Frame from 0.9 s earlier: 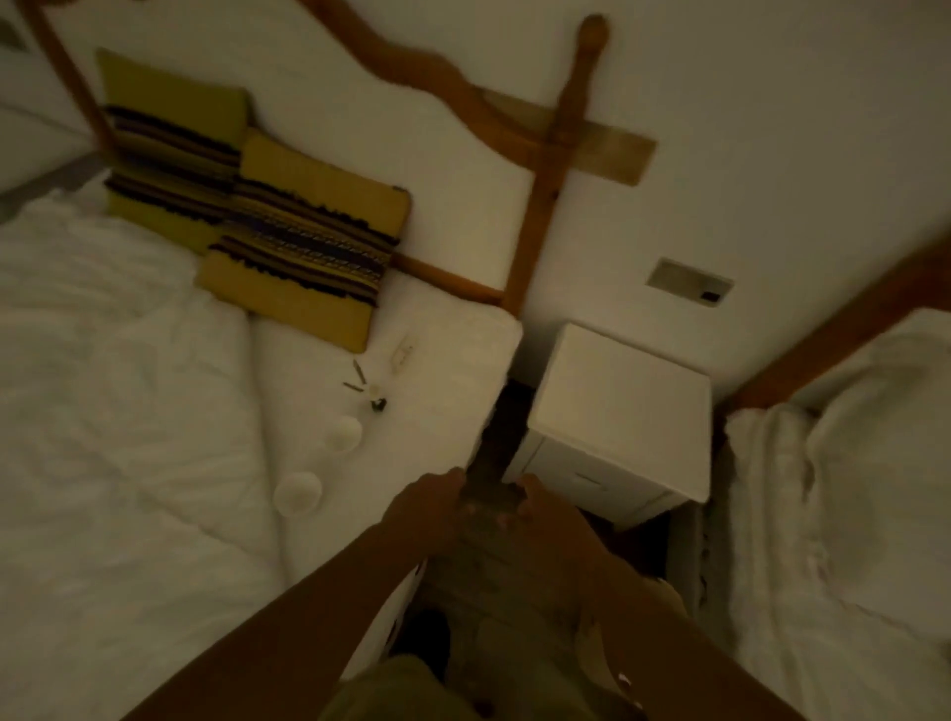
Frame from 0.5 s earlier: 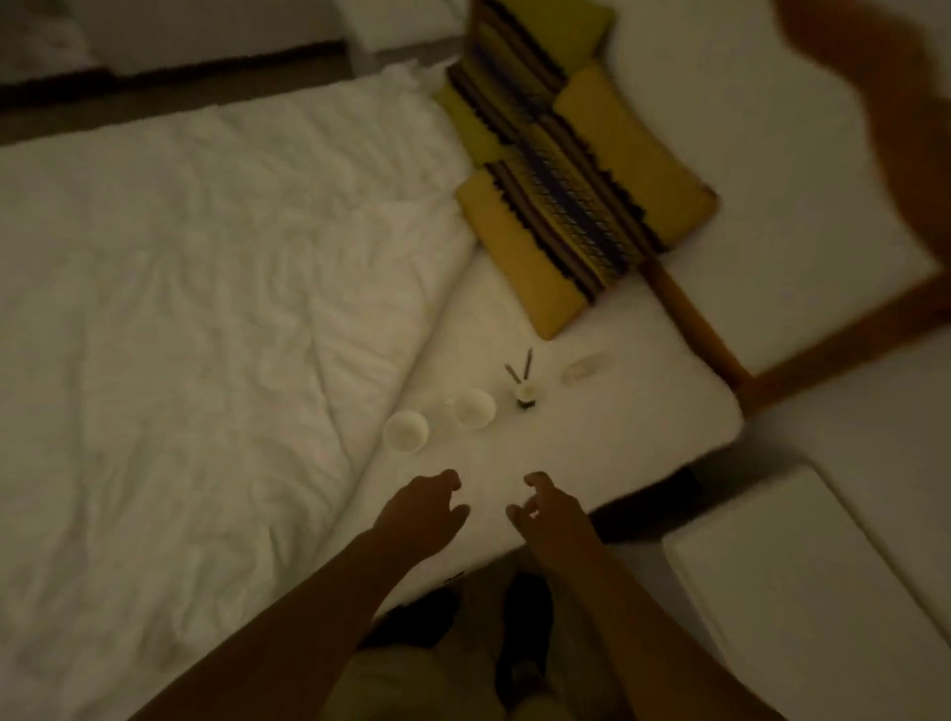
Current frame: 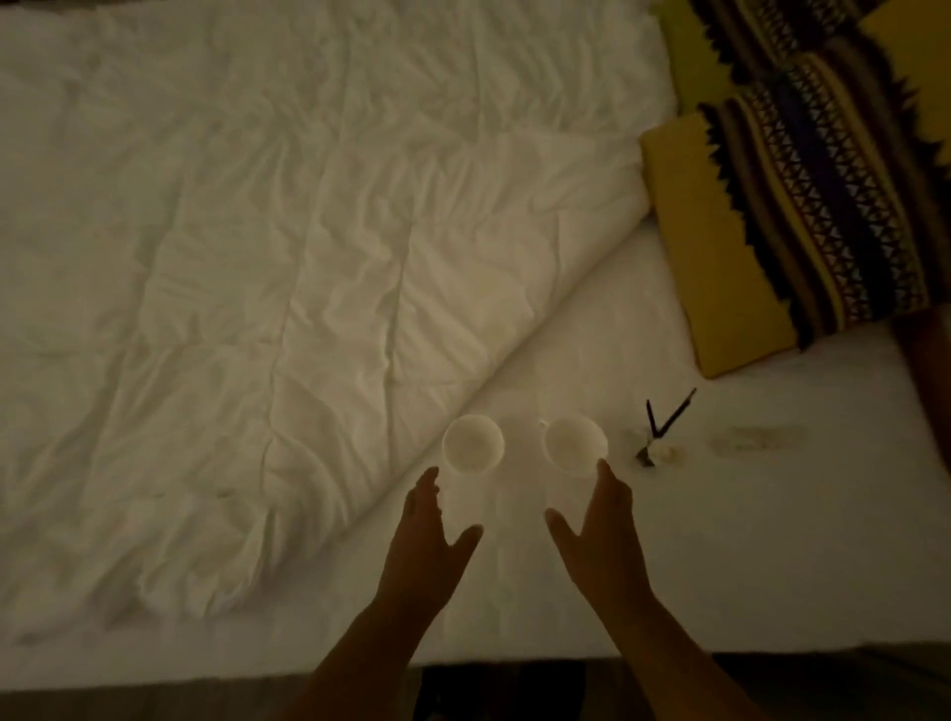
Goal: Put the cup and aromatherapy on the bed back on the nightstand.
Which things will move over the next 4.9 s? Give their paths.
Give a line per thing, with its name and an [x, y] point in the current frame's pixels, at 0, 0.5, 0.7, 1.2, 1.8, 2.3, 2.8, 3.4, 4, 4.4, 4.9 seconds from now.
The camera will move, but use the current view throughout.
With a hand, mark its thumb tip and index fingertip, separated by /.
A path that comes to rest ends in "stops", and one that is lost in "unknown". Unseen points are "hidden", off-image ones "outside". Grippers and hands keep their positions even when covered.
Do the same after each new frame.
white cup: [474, 444] [476, 435] [480, 437] [515, 493] [891, 676] outside outside outside outside stops
white cup: [574, 444] [567, 441] [562, 439] [599, 510] outside outside outside outside outside stops
left hand: [484, 527]/[439, 461] [496, 465]/[450, 397] [502, 470]/[461, 407] [539, 532]/[506, 463] outside/[873, 631] outside outside outside outside/[950, 709] [758, 607]/[739, 577] [661, 487]/[635, 424]
right hand: [547, 509]/[603, 456] [537, 449]/[607, 409] [527, 449]/[595, 409] [560, 515]/[638, 487] outside outside outside outside outside [839, 627]/[828, 603] [796, 468]/[832, 439]

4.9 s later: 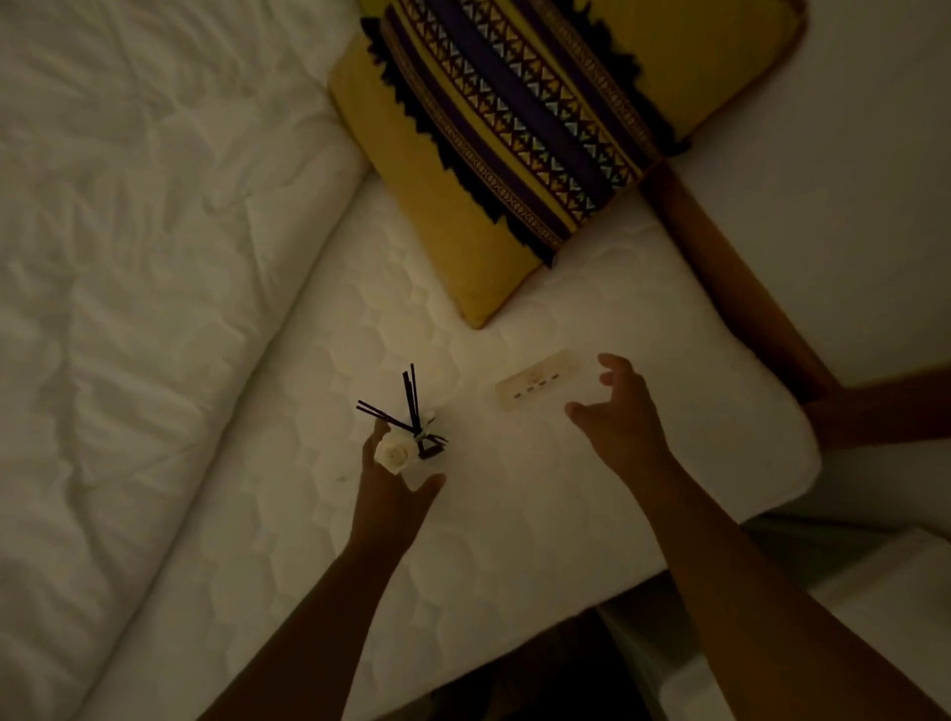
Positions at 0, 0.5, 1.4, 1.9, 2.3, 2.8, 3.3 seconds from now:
reed diffuser with white rose: [413, 442] [415, 433] [876, 660] outside outside outside outside
small no-smoking sign: [536, 381] [530, 392] outside outside outside outside outside
left hand: [444, 480]/[397, 421] [443, 449]/[430, 412] [878, 708]/[862, 645] outside outside outside outside
right hand: [568, 404]/[599, 356] [548, 394]/[553, 379] outside outside outside outside outside

